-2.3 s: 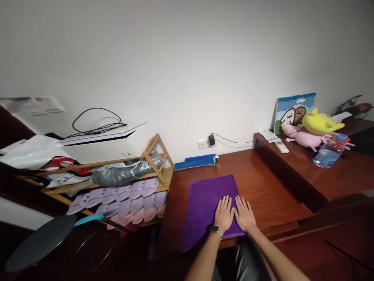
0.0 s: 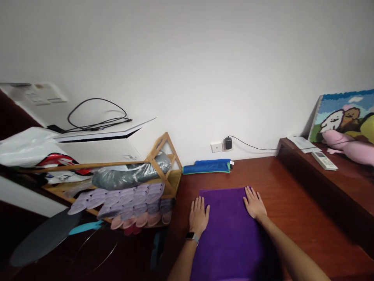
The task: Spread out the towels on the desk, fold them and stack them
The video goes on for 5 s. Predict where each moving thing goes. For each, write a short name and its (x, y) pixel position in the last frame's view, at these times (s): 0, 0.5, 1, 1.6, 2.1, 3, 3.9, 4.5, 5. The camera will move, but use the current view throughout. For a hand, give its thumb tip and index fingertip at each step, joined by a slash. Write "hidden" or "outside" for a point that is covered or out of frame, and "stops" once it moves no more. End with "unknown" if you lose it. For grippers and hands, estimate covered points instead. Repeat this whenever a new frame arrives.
purple towel: (229, 233) (228, 228) (232, 228) (230, 230) (231, 230) (234, 228) (230, 242) (276, 222) (274, 206)
left hand: (208, 205)/(204, 196) (202, 191)/(203, 192) (225, 195)/(227, 190) (211, 196)/(208, 187) (232, 209)/(230, 199) (233, 200)/(230, 190) (179, 225)/(176, 216) stops
right hand: (245, 197)/(246, 188) (245, 197)/(246, 188) (245, 197)/(246, 187) (244, 196)/(246, 187) (244, 206)/(246, 196) (247, 197)/(248, 187) (237, 247)/(235, 229) (280, 227)/(274, 213) (261, 209)/(262, 197)

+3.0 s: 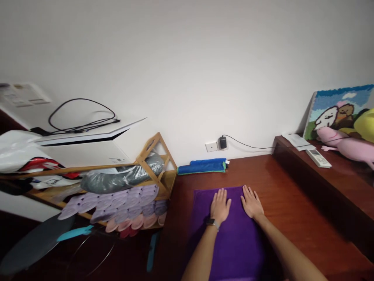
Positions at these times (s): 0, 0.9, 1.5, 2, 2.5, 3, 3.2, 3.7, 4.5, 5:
purple towel: (227, 229) (223, 244) (269, 222) (268, 206) (266, 178) stops
blue towel with green trim: (202, 168) (202, 168) (202, 168) (202, 168) (202, 168) (202, 168) (202, 168) (202, 170) (213, 251) outside
left hand: (228, 200)/(225, 190) (173, 228)/(170, 219) (172, 227)/(170, 218) (173, 228)/(170, 219) (172, 232)/(171, 222) (173, 231)/(171, 221) (173, 232)/(170, 222) (174, 232)/(170, 222) (193, 238)/(200, 239) outside
right hand: (242, 196)/(243, 187) (230, 248)/(229, 230) (273, 226)/(268, 212) (256, 208)/(257, 196) (257, 182)/(258, 174) (245, 178)/(242, 173) (225, 177)/(221, 174) (221, 175)/(217, 170) (210, 245)/(223, 238) outside

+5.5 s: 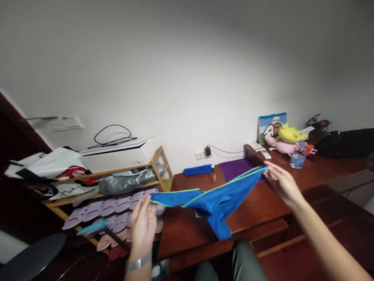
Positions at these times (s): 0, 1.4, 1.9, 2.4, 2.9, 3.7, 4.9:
blue towel with green trim: (215, 203) (210, 172) (214, 193) (218, 209) stops
left hand: (151, 196)/(148, 195) (151, 185)/(150, 185) unknown

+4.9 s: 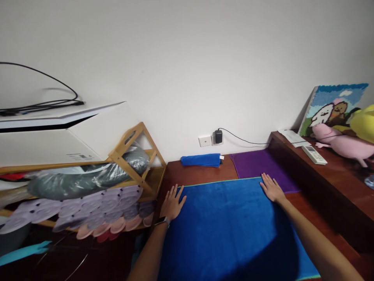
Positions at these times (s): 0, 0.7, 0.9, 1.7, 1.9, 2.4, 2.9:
left hand: (185, 196)/(183, 186) (185, 195)/(183, 185) (185, 195)/(183, 185) (192, 220)/(190, 207) (176, 233)/(174, 218) (185, 260)/(182, 239) (169, 277)/(169, 254)
right hand: (262, 183)/(262, 174) (236, 188)/(236, 179) (261, 183)/(261, 175) (256, 208)/(255, 196) (281, 210)/(280, 198) (262, 251)/(258, 229) (302, 244)/(292, 228)

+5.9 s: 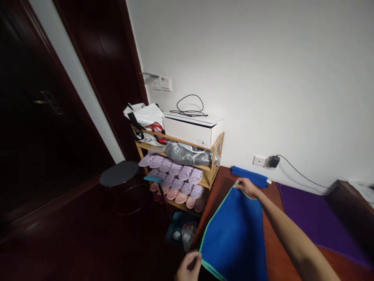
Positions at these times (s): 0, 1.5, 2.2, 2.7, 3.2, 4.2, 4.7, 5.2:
blue towel with green trim: (237, 234) (337, 246) (329, 240) outside (255, 235) (248, 236) (249, 238) (252, 241)
right hand: (233, 186)/(236, 186) outside outside outside (282, 226)/(280, 219) (268, 252)/(272, 237) (270, 236)/(278, 228) (265, 221)/(265, 209)

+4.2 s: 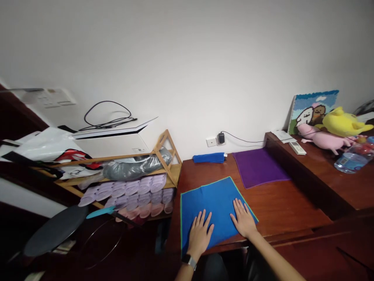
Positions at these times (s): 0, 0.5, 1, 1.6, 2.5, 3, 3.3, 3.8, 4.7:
blue towel with green trim: (214, 211) (216, 212) (219, 213) (222, 212) (222, 213) (222, 214) (220, 215) (222, 213) (218, 213)
left hand: (211, 224)/(211, 212) (204, 214)/(203, 203) (214, 237)/(210, 225) (220, 200)/(220, 190) (218, 187)/(217, 179) (210, 192)/(208, 184) (200, 192)/(198, 183) (218, 200)/(214, 190) (233, 211)/(232, 199)
right hand: (231, 213)/(233, 200) (231, 201)/(236, 191) (226, 191)/(225, 182) (230, 186)/(232, 179) (230, 186)/(232, 178) (231, 185)/(232, 178) (230, 185)/(232, 178) (231, 186)/(232, 178) (236, 208)/(235, 197)

